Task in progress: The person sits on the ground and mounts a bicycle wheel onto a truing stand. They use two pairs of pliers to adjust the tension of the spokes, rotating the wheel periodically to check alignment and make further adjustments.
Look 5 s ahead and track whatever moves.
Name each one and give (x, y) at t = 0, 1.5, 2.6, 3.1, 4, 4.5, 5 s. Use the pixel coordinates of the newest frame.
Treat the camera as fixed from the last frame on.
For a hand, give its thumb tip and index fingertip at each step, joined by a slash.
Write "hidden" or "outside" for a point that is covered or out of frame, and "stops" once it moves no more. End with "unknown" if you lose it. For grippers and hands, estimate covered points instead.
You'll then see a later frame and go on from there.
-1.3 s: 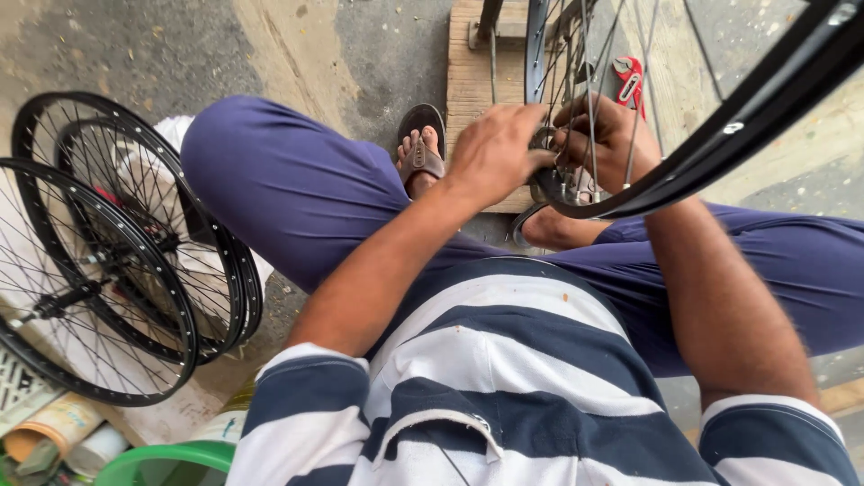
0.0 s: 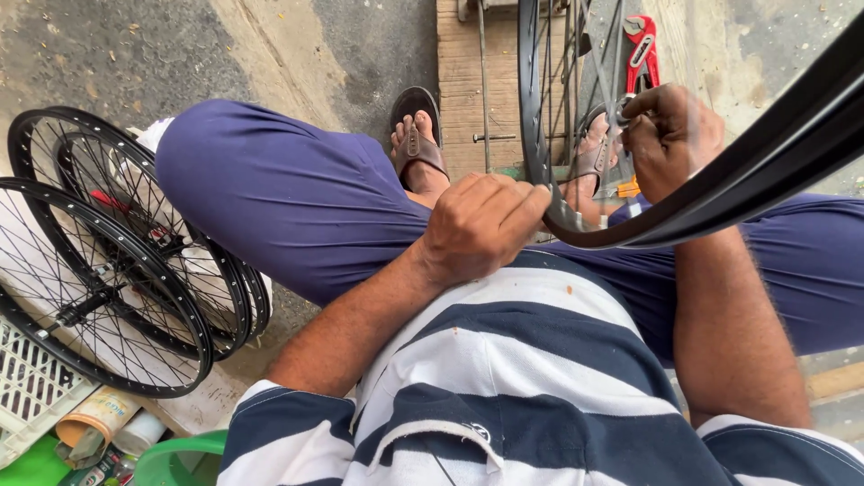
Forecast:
black spoked bicycle wheel: (668, 108) (663, 81) (656, 71) (654, 77) (637, 80) (628, 82) (656, 69)
small metal spoke wrench: (622, 111) (564, 133) (558, 127) (555, 125) (547, 144) (574, 135) (588, 102)
left hand: (544, 214)/(542, 187) (585, 90)/(557, 6) (580, 75)/(557, 24) (580, 72)/(554, 25) (576, 90)/(549, 17) (577, 89)/(550, 13) (568, 60)/outside
right hand: (640, 114)/(635, 113) (569, 145)/(556, 122) (573, 130)/(558, 98) (553, 127)/(548, 106) (553, 140)/(548, 99) (574, 138)/(571, 114) (590, 93)/(588, 68)

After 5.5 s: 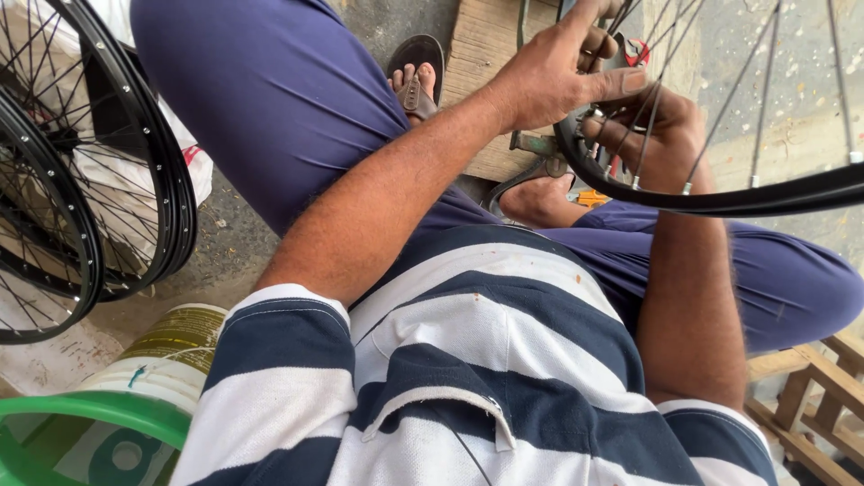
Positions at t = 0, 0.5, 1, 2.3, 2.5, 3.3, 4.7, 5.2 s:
black spoked bicycle wheel: (709, 97) (711, 98) (719, 94) (709, 92) (710, 95) (704, 92) (687, 139) (695, 140)
small metal spoke wrench: hidden hidden hidden (614, 97) (596, 116) (590, 118) (615, 133) (584, 141)
left hand: (641, 85)/outside (645, 85)/outside (658, 87)/(633, 2) (615, 62)/(612, 62) (615, 66)/(612, 64) (607, 133)/(587, 94) (560, 210)/(567, 177) (572, 221)/(578, 190)
right hand: (589, 123)/(598, 100) (574, 110)/(605, 100) (647, 88)/(596, 106) (618, 106)/(620, 81) (600, 119)/(603, 93) (572, 166)/(590, 154) (627, 136)/(608, 146) (586, 146)/(580, 144)

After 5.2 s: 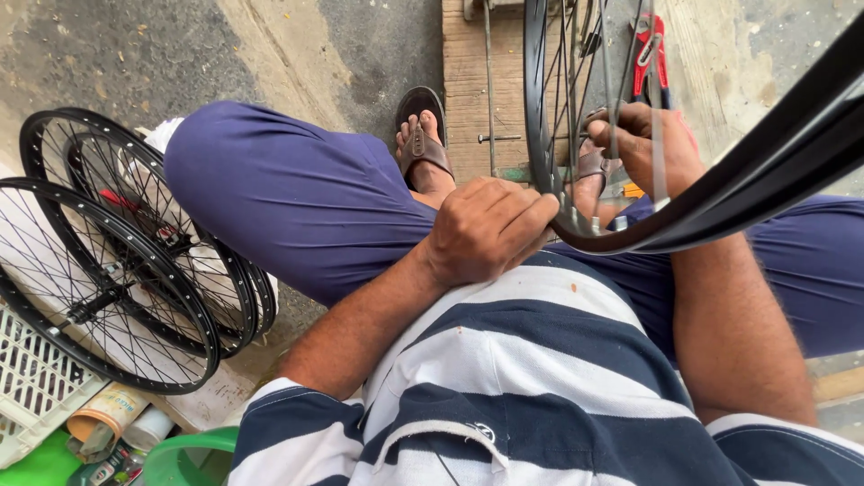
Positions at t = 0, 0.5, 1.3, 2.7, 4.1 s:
black spoked bicycle wheel: (668, 108) (664, 115) (511, 69) (529, 76) (521, 79)
small metal spoke wrench: (594, 121) (586, 138) (622, 25) hidden hidden
left hand: (555, 227)/(548, 197) (570, 242)/(558, 197) (560, 235)/(545, 219) (560, 237)/(544, 219) (529, 223)/(515, 210)
right hand: (593, 128)/(593, 125) (588, 114)/(579, 139) (604, 51)/(611, 30) (552, 97)/(555, 129) (587, 45)/(583, 68)

